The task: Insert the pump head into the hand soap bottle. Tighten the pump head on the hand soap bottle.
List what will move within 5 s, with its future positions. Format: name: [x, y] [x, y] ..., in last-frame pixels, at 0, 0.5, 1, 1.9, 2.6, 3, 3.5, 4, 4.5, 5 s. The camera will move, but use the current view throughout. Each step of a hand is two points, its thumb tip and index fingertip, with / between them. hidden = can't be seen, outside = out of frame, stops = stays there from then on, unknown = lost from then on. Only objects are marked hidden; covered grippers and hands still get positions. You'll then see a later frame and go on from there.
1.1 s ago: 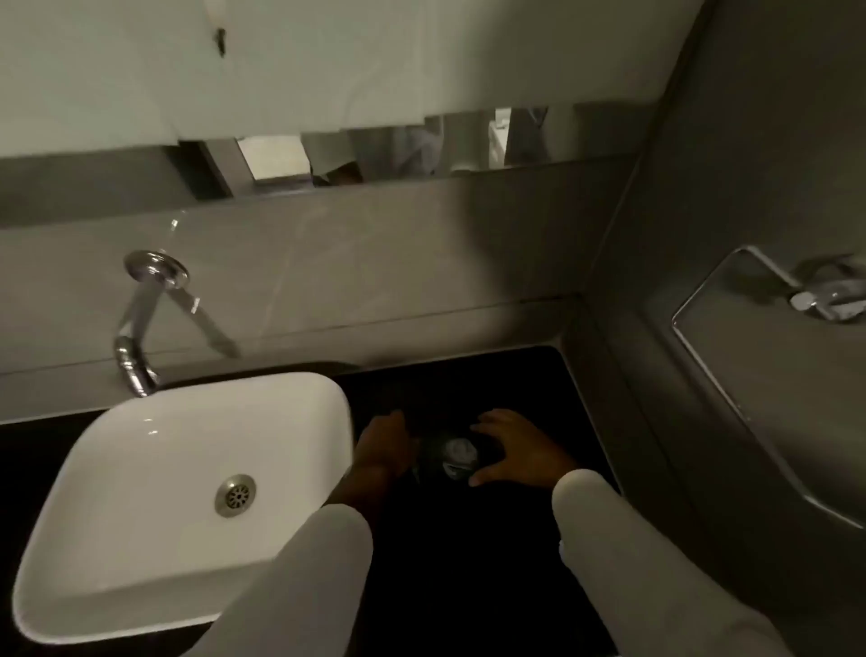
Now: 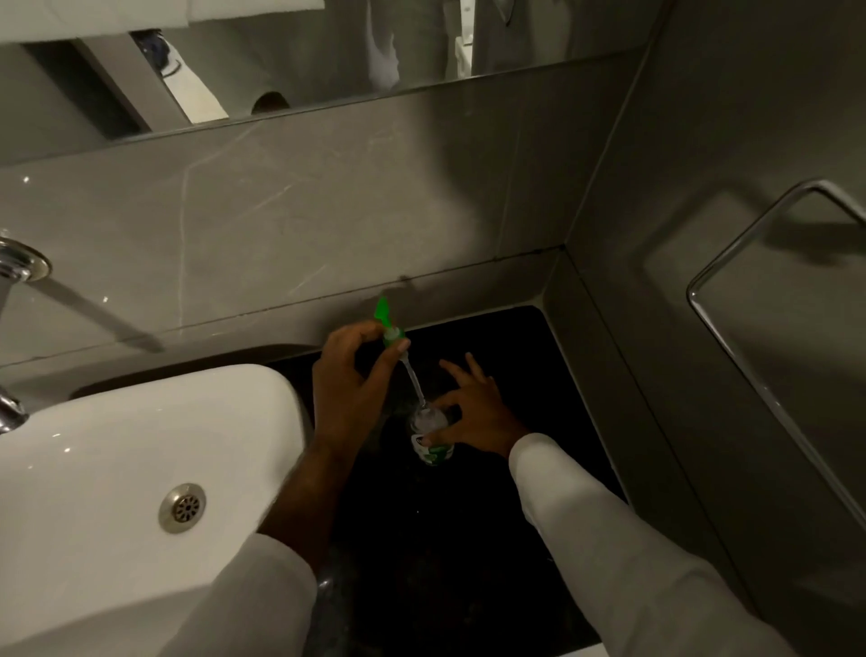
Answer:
green pump head with tube: [391, 332] [426, 394] [432, 407] [422, 394] [425, 400] [424, 399] [428, 407] [429, 399] stops
left hand: [404, 346]/[389, 329] [428, 417]/[427, 400] [439, 432]/[437, 400] [425, 416]/[407, 380] [430, 418]/[417, 394] [435, 418]/[423, 397] [429, 420]/[432, 400] [426, 423]/[431, 403] [434, 420]/[433, 403] [421, 412]/[418, 372]

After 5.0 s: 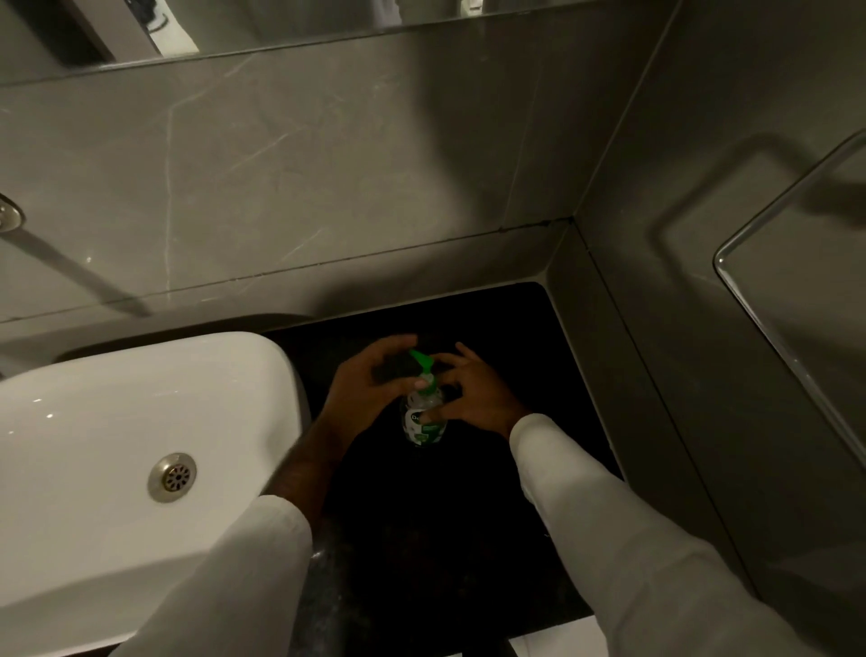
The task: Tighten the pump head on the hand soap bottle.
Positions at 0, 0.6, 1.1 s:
green pump head with tube: [425, 367] [421, 390] [418, 413]
left hand: [422, 384]/[420, 344] [432, 380]/[414, 376] [431, 387]/[411, 400]

